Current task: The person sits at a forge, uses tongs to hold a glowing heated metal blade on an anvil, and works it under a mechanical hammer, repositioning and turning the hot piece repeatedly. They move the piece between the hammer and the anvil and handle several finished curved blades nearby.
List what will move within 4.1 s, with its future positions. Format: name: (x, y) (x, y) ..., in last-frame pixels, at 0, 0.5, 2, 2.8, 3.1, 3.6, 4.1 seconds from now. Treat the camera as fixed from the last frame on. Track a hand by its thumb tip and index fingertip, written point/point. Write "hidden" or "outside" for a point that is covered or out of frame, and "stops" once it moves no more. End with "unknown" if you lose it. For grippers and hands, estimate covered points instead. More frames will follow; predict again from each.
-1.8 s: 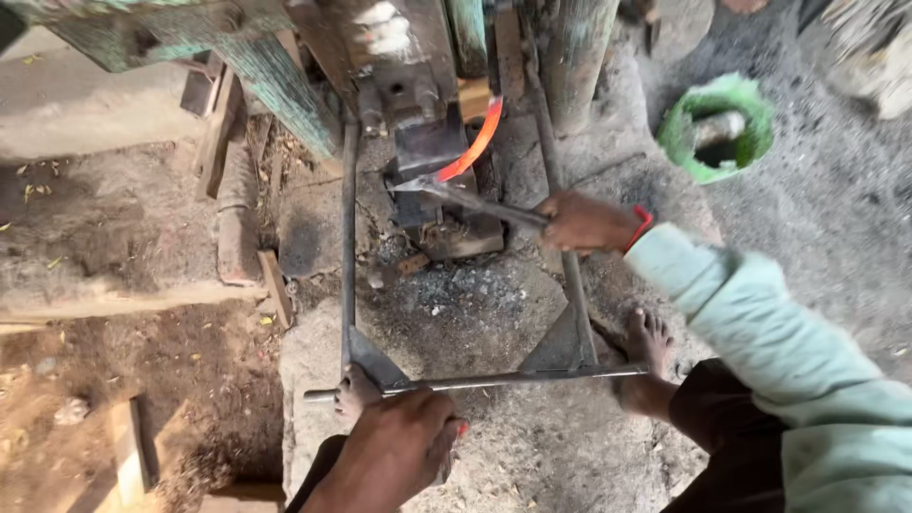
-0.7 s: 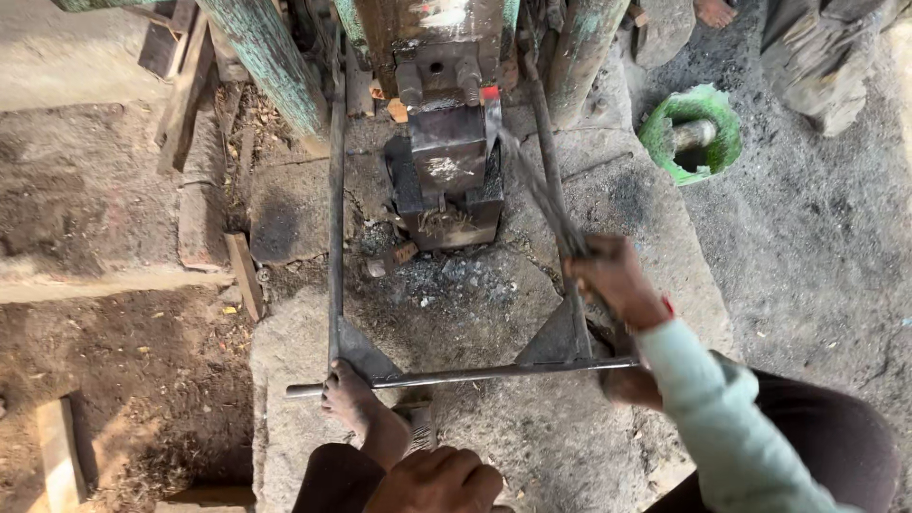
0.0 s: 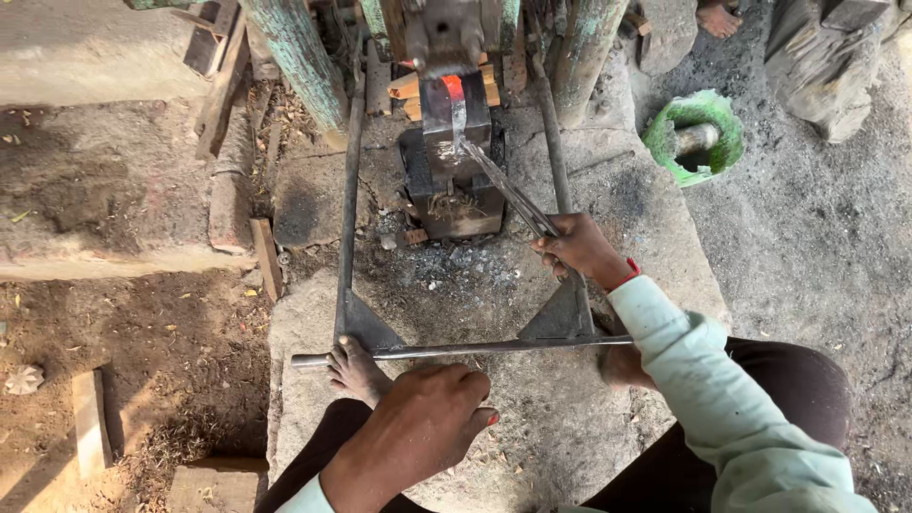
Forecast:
curved metal sickle blade: (457, 103) (466, 100) (431, 95) (459, 115) (456, 108) (450, 96) (445, 84)
long metal tongs: (519, 202) (538, 212) (506, 185) hidden hidden hidden (513, 171)
left hand: (491, 422)/(471, 411) (496, 430)/(477, 415) (490, 233)/(483, 223) (544, 206)/(552, 200) (543, 181)/(537, 201) (539, 184)/(528, 214) (540, 202)/(537, 205)
right hand: (538, 243)/(536, 245) (543, 265)/(550, 256) (514, 250)/(503, 231) (532, 247)/(525, 254) (541, 221)/(536, 227) (533, 218)/(529, 225) (527, 237)/(523, 231)

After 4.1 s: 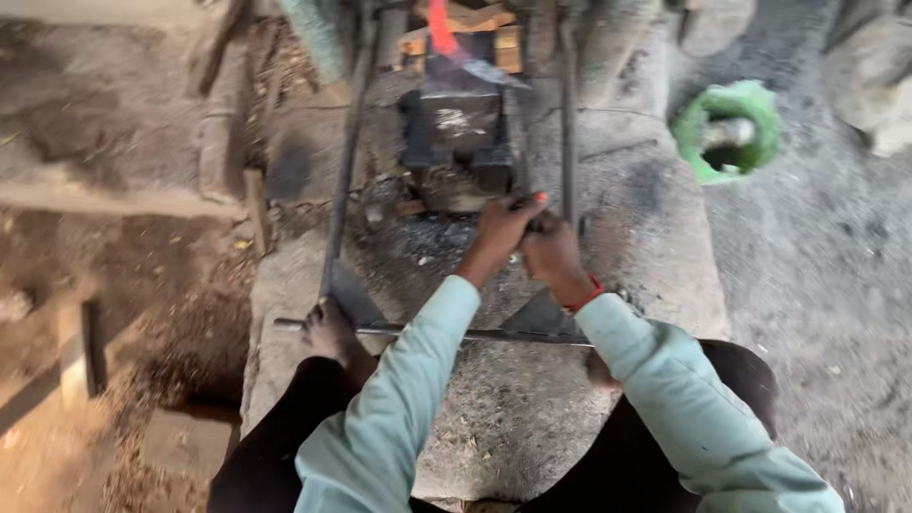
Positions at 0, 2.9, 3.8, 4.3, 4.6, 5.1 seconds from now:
curved metal sickle blade: (453, 51) hidden (471, 79) (448, 63) (444, 62) (440, 66)
long metal tongs: (519, 160) hidden (548, 172) (539, 171) (526, 162) (537, 170)
left hand: (543, 197)/(540, 199) (576, 246)/(563, 251) (584, 209)/(577, 226) (569, 201)/(559, 219) (556, 195)/(553, 213) (566, 199)/(562, 217)

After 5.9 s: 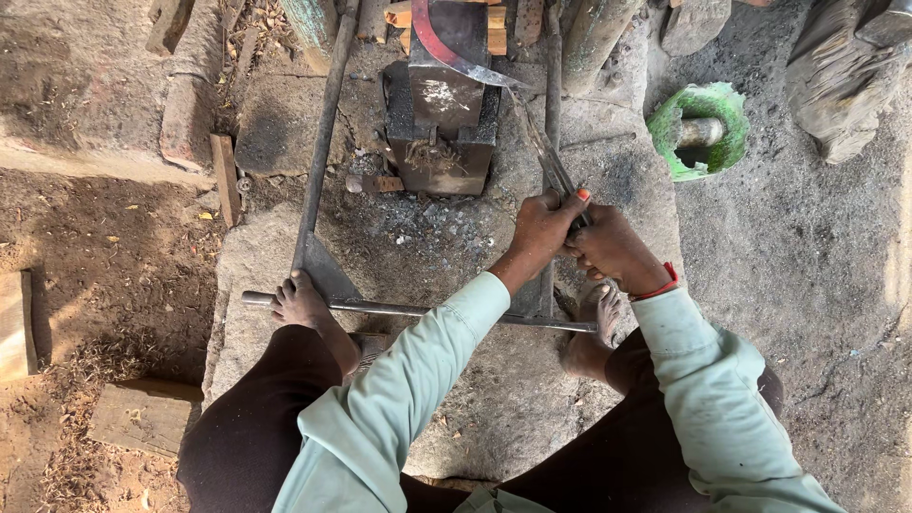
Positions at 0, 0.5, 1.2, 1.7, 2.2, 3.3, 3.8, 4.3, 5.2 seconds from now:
curved metal sickle blade: (442, 54) (438, 63) (450, 80) (482, 70) (499, 68) (518, 54) (508, 36) (486, 39) (505, 82)
long metal tongs: (550, 165) (559, 166) (576, 180) (583, 188) (564, 181) (515, 150) (514, 140) (534, 162) (605, 202)
left hand: (584, 193)/(577, 219) (599, 196)/(591, 220) (624, 217)/(613, 241) (621, 228)/(607, 257) (590, 219)/(577, 243) (516, 192)/(507, 205) (518, 181)/(506, 186) (549, 201)/(544, 211) (638, 237)/(626, 258)
right hand: (569, 238)/(568, 234) (586, 243)/(584, 239) (611, 266)/(609, 261) (597, 271)/(599, 270) (562, 258)/(566, 262) (482, 216)/(490, 204) (485, 209)/(496, 201) (514, 239)/(527, 230) (619, 282)/(618, 280)

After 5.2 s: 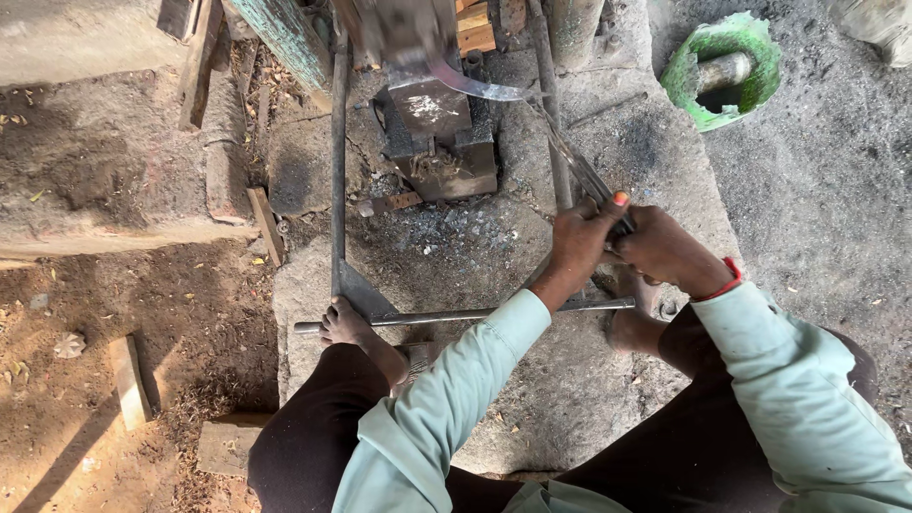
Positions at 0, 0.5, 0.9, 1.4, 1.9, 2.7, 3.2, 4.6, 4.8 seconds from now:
curved metal sickle blade: (456, 81) (460, 93) (441, 93) (429, 77) (424, 72) (426, 66) (428, 62) (432, 90) (435, 93)
long metal tongs: (583, 171) (599, 180) (571, 175) (548, 162) (530, 156) (509, 147) (496, 137) (548, 156) (551, 157)
left hand: (619, 198)/(617, 222) (652, 215)/(636, 239) (613, 202)/(607, 222) (586, 189)/(584, 210) (566, 178)/(562, 205) (539, 169)/(532, 199) (526, 163)/(525, 186) (589, 174)/(587, 204) (596, 177)/(593, 208)
right hand: (616, 248)/(616, 246) (642, 266)/(639, 262) (602, 254)/(602, 242) (577, 241)/(577, 233) (557, 229)/(556, 227) (531, 217)/(531, 216) (521, 205)/(523, 207) (588, 223)/(588, 219) (596, 227)/(593, 219)

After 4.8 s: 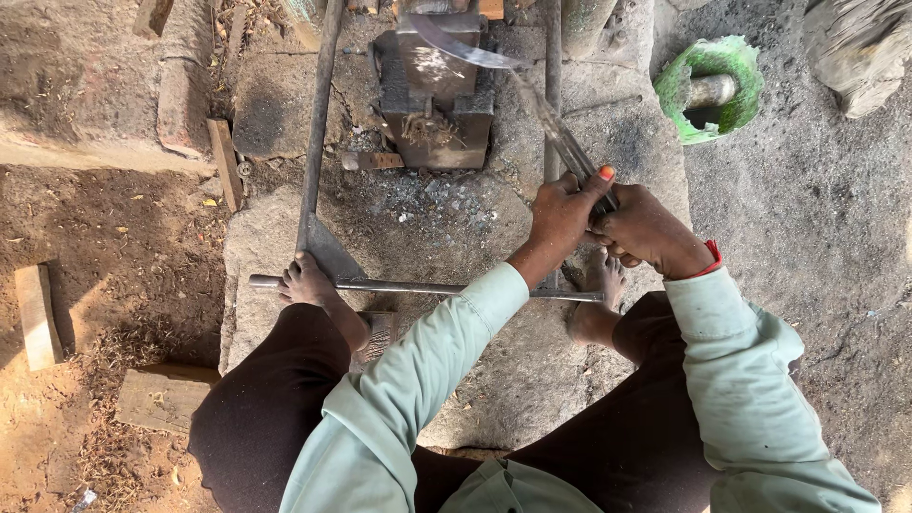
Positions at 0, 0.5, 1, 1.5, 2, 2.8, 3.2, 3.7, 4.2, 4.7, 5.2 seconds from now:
curved metal sickle blade: (453, 47) (451, 62) (472, 54) (483, 37) (477, 19) (490, 5) outside (486, 36) (474, 49) (481, 64) (492, 44)
long metal tongs: (563, 143) (578, 166) (574, 177) (565, 160) (556, 150) (539, 128) (536, 116) (554, 144) (576, 165) (598, 185) (566, 165)
left hand: (607, 172)/(595, 204) (627, 205)/(613, 232) (612, 216)/(594, 245) (596, 196)/(582, 225) (579, 186)/(565, 211) (558, 172)/(548, 191) (553, 160)/(544, 176) (582, 179)/(563, 209) (614, 200)/(601, 230) (638, 223)/(618, 254) (594, 208)/(571, 238)
right hand: (595, 224)/(592, 214) (614, 262)/(612, 252) (586, 264)/(585, 262) (574, 250)/(569, 254) (553, 233)/(552, 231) (522, 216)/(535, 209) (525, 203)/(530, 202) (560, 229)/(559, 232) (595, 252)/(591, 248) (617, 277)/(616, 268) (562, 258)/(565, 254)

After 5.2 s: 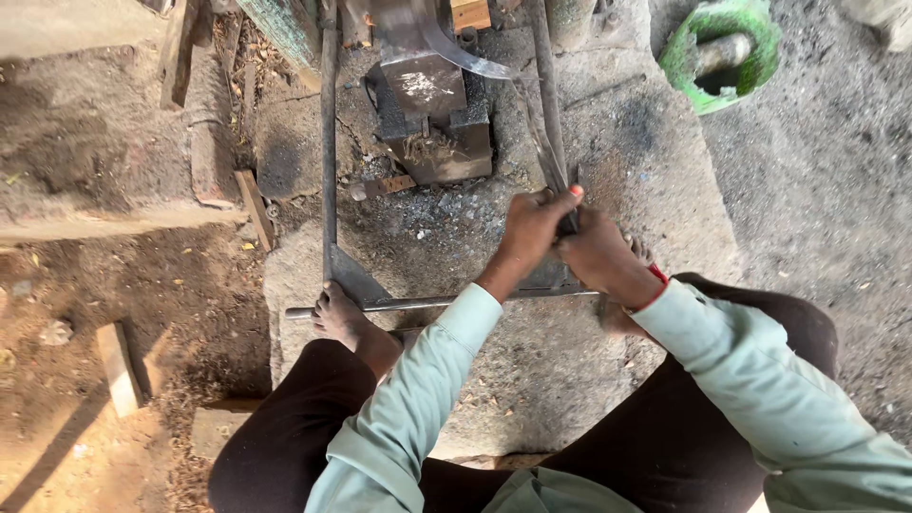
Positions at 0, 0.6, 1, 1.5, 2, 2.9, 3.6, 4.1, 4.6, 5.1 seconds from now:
curved metal sickle blade: (452, 54) (452, 29) (453, 23) (436, 22) (418, 46) (419, 70) (430, 44) (427, 37) (424, 48) (420, 60)
long metal tongs: (546, 155) (514, 140) (503, 134) (487, 118) (505, 134) (535, 154) (524, 137) (509, 127) (519, 135) (523, 141)
left hand: (578, 192)/(563, 225) (533, 180)/(525, 203) (517, 172)/(511, 191) (509, 157)/(506, 175) (540, 163)/(528, 192) (571, 178)/(565, 213) (554, 163)/(548, 192) (541, 154)/(538, 181) (552, 157)/(545, 189) (558, 162)/(556, 195)
right hand: (558, 246)/(560, 242) (509, 224)/(517, 214) (495, 214)/(500, 200) (479, 205)/(494, 194) (517, 220)/(525, 216) (567, 234)/(565, 236) (546, 212)/(544, 222) (526, 207)/(527, 203) (543, 211)/(540, 212) (552, 217)/(546, 218)

